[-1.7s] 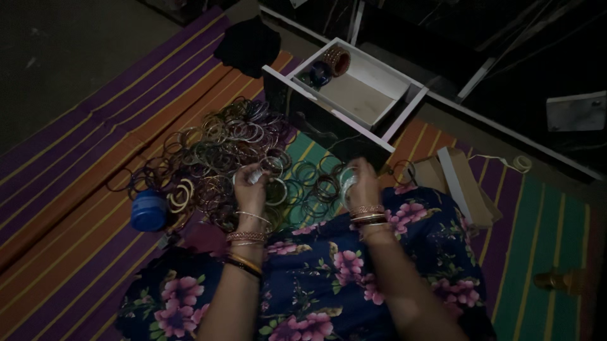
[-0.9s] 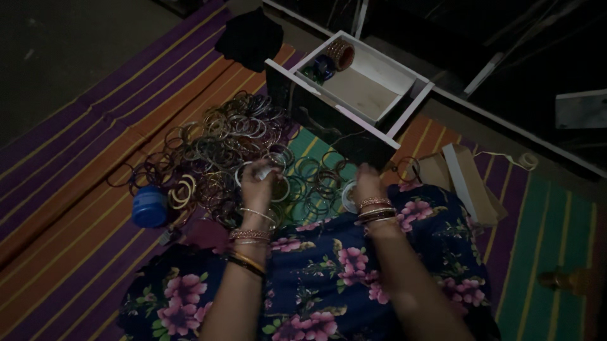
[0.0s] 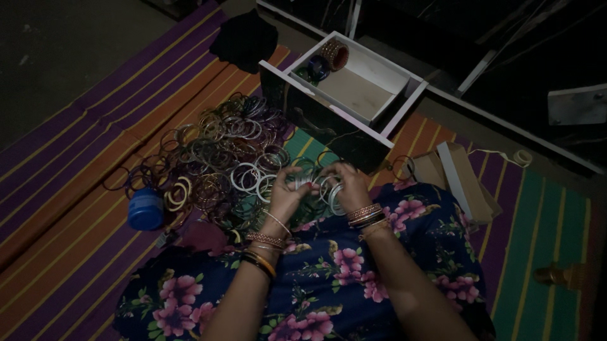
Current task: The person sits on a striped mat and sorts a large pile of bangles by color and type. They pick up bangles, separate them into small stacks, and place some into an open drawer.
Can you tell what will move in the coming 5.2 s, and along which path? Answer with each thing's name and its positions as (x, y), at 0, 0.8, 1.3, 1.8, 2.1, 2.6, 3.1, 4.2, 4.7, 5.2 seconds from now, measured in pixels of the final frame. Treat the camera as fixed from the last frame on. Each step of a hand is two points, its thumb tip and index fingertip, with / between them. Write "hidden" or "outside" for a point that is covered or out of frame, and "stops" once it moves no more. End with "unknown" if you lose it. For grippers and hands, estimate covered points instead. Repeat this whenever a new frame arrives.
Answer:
stack of silver bangles: (302, 182) (304, 181) (305, 139) (311, 137) (312, 138) (313, 140) (306, 142) stops
small shiny silver bundle: hidden hidden hidden hidden hidden hidden hidden hidden (231, 150) (259, 164)
left hand: (308, 184)/(301, 168) (292, 162)/(299, 162) (283, 127)/(295, 125) (289, 123)/(301, 121) (290, 122)/(299, 127) (293, 116)/(303, 126) (303, 148)/(293, 148) (216, 129)/(213, 118) (244, 143)/(243, 134) (269, 169)/(268, 153)
right hand: (330, 178)/(327, 173) (343, 180)/(349, 166) (339, 187)/(349, 167) (337, 183)/(347, 163) (337, 184)/(347, 165) (338, 185)/(345, 166) (341, 180)/(349, 160) (282, 162)/(285, 154) (301, 173)/(302, 169) (314, 179)/(316, 176)

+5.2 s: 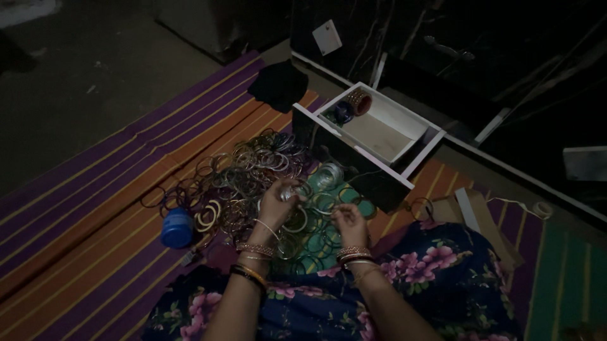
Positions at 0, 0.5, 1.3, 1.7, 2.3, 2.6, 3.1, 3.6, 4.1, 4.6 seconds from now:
bunch of white bangles: (294, 220) (294, 220) (294, 220) (294, 220) (283, 217) (300, 205) (328, 208) (331, 208) (336, 213) (323, 176)
small shiny silver bundle: (287, 193) (292, 192) (242, 175) (239, 174) (247, 179) (263, 180) (311, 198) (311, 201) (278, 184) (270, 181)
left hand: (297, 199)/(297, 184) (301, 198)/(301, 182) (254, 172)/(250, 161) (250, 171)/(246, 161) (257, 175)/(256, 167) (273, 178)/(273, 169) (321, 205)/(324, 192) (321, 206)/(322, 193) (291, 184)/(288, 175) (282, 181)/(279, 169)
right hand: (337, 211)/(338, 208) (342, 208)/(341, 206) (313, 212)/(311, 202) (304, 212)/(299, 202) (292, 223)/(288, 217) (312, 207)/(310, 201) (337, 202)/(336, 192) (339, 205)/(337, 197) (334, 214)/(341, 195) (323, 176)/(328, 163)

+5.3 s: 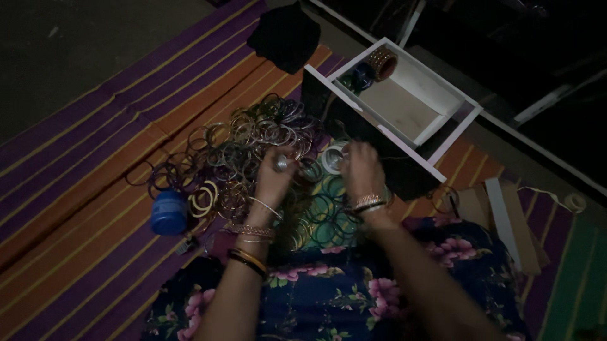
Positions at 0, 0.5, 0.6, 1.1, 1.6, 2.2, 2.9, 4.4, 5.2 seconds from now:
bunch of blue bangles: hidden hidden hidden hidden hidden hidden (348, 216) hidden (343, 205)
small shiny silver bundle: (282, 163) (279, 172) (282, 173) (278, 175) (289, 182) hidden hidden hidden hidden
left hand: (296, 163)/(291, 151) (292, 172)/(287, 158) (293, 175)/(289, 162) (293, 173)/(289, 164) (299, 188)/(298, 172) (297, 197)/(308, 182) (313, 199)/(323, 190) (322, 197)/(315, 197) (320, 189)/(313, 188)
right hand: (340, 163)/(346, 151) (338, 276)/(341, 271) (335, 272)/(341, 268) (310, 284)/(337, 288) (342, 238)/(352, 226) (343, 235)/(346, 233) (364, 221)/(360, 212) (352, 202)/(352, 196) (355, 202)/(354, 195)

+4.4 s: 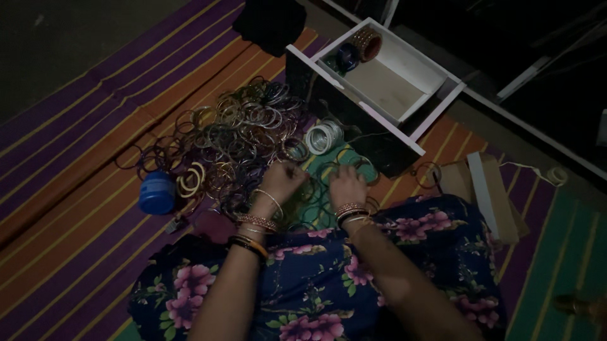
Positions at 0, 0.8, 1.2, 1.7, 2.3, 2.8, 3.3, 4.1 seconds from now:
bunch of blue bangles: hidden (327, 184) (326, 186) (323, 187) (317, 177) (315, 174) (306, 170) (294, 159)
left hand: (305, 176)/(299, 177) (303, 169)/(297, 168) (314, 178)/(312, 176) (309, 179)/(305, 179) (314, 180)/(304, 168) (320, 183)/(308, 170) (308, 177)/(302, 166) (308, 171)/(291, 158)
right hand: (335, 182)/(336, 176) (338, 181)/(337, 175) (335, 180)/(332, 175) (335, 192)/(334, 175) (339, 183)/(338, 170) (339, 183)/(342, 167) (337, 183)/(340, 167) (316, 218)/(318, 190)

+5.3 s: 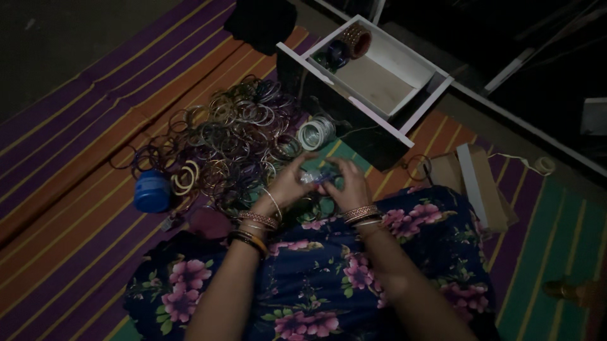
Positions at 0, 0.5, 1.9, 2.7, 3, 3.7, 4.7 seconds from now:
bunch of blue bangles: (324, 176) (333, 180) (342, 144) (348, 145) stops
small shiny silver bundle: (306, 177) (298, 174) (291, 157) (286, 164) (281, 185) (274, 171) hidden
thin metallic bangle: hidden hidden (320, 185) (317, 186) (318, 185) (312, 189) (367, 165)
left hand: (315, 190)/(315, 156) (313, 180)/(303, 151) (304, 163)/(295, 142) (299, 166)/(295, 149) (292, 183)/(298, 172) (299, 181)/(299, 176) (295, 184)/(297, 179)
right hand: (325, 183)/(329, 160) (333, 180)/(337, 167) (350, 146)/(346, 137) (323, 205)/(324, 193) (322, 192)/(325, 190) (329, 190)/(325, 186) (374, 172)/(374, 174)

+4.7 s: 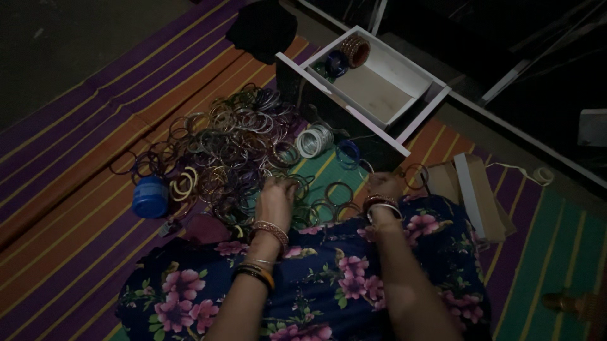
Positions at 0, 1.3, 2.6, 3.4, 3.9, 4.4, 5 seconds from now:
bunch of dark gold-trimmed bangles: (339, 197) (335, 185) (316, 184) (315, 189) (312, 187) (310, 184) (308, 189)
left hand: (293, 187)/(296, 182) (297, 189)/(294, 186) (306, 190)/(301, 188) (301, 196)/(298, 193) (311, 191)/(305, 186) (308, 187)/(305, 186) (306, 185)/(298, 184)
right hand: (373, 177)/(372, 178) (330, 192)/(336, 183) (316, 197)/(323, 176) (318, 195)/(322, 182) (317, 197)/(322, 184) (318, 195)/(324, 184) (323, 196)/(323, 189)

